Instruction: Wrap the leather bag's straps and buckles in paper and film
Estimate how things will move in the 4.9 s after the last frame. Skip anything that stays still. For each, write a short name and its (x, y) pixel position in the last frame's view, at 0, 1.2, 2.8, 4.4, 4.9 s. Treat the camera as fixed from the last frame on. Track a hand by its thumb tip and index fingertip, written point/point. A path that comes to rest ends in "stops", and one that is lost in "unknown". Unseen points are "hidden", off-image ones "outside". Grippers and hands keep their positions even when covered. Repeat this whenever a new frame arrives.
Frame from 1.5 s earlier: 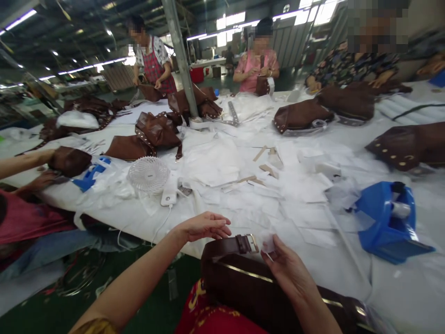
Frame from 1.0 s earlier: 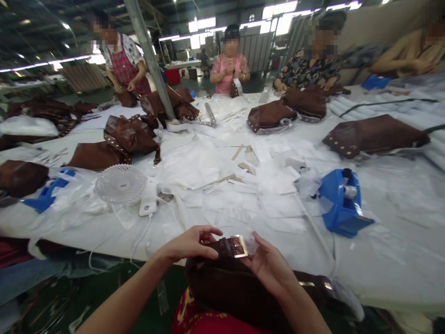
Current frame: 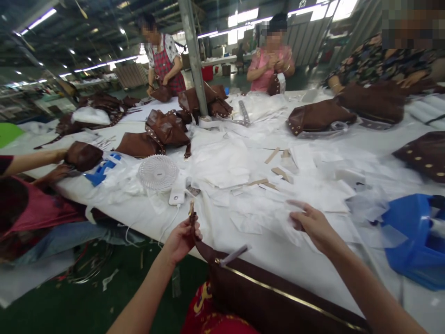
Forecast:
brown leather bag with gold zipper and buckle strap: (271, 299) (225, 269) (283, 325) hidden (286, 297)
left hand: (195, 226)/(198, 218) (172, 232)/(169, 214) (214, 255)/(198, 225) unknown
right hand: (289, 213)/(287, 202) (285, 187)/(293, 186) outside unknown

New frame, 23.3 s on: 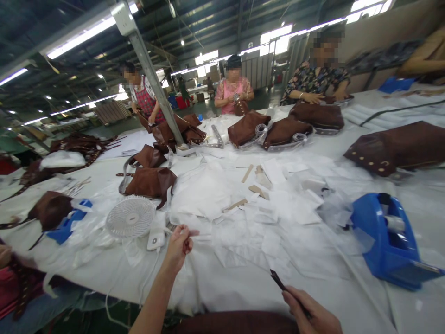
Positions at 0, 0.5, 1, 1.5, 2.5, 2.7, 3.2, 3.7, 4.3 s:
brown leather bag with gold zipper and buckle strap: (235, 325) outside outside outside outside outside outside outside outside
small white tissue paper sleeve: (195, 234) (281, 305) (298, 324) outside outside (280, 324) (285, 328) outside outside
left hand: (190, 226)/(186, 229) (283, 281)/(275, 281) (284, 282)/(278, 281) (304, 301)/(298, 297) outside (287, 313)/(275, 324) (285, 303)/(281, 319) outside outside
right hand: (283, 294)/(280, 288) (296, 312)/(289, 318) (319, 320)/(310, 326) outside (313, 333)/(308, 331) outside outside outside outside

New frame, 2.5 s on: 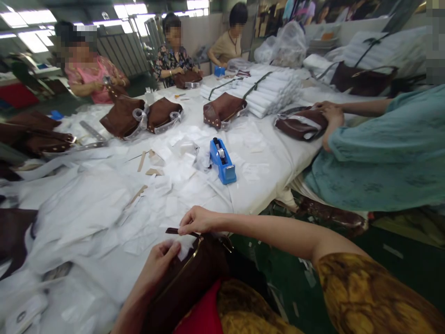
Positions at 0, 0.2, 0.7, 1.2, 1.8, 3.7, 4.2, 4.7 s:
brown leather bag with gold zipper and buckle strap: (184, 281) (184, 281) (174, 282) (182, 281) (194, 278) hidden (195, 285) (198, 281)
small white tissue paper sleeve: (183, 245) (171, 245) (171, 245) (187, 230) (202, 236) hidden (192, 238) (192, 229)
left hand: (181, 242)/(180, 254) (170, 235)/(171, 248) (165, 231)/(171, 242) (190, 231)/(190, 237) (204, 241)/(208, 243) (226, 165)/(231, 173) (197, 243)/(197, 231) (196, 226)/(198, 225)
right hand: (179, 232)/(183, 234) (187, 228)/(191, 237) (189, 239)/(189, 252) (191, 232)/(195, 244) (213, 242)/(211, 224) unknown

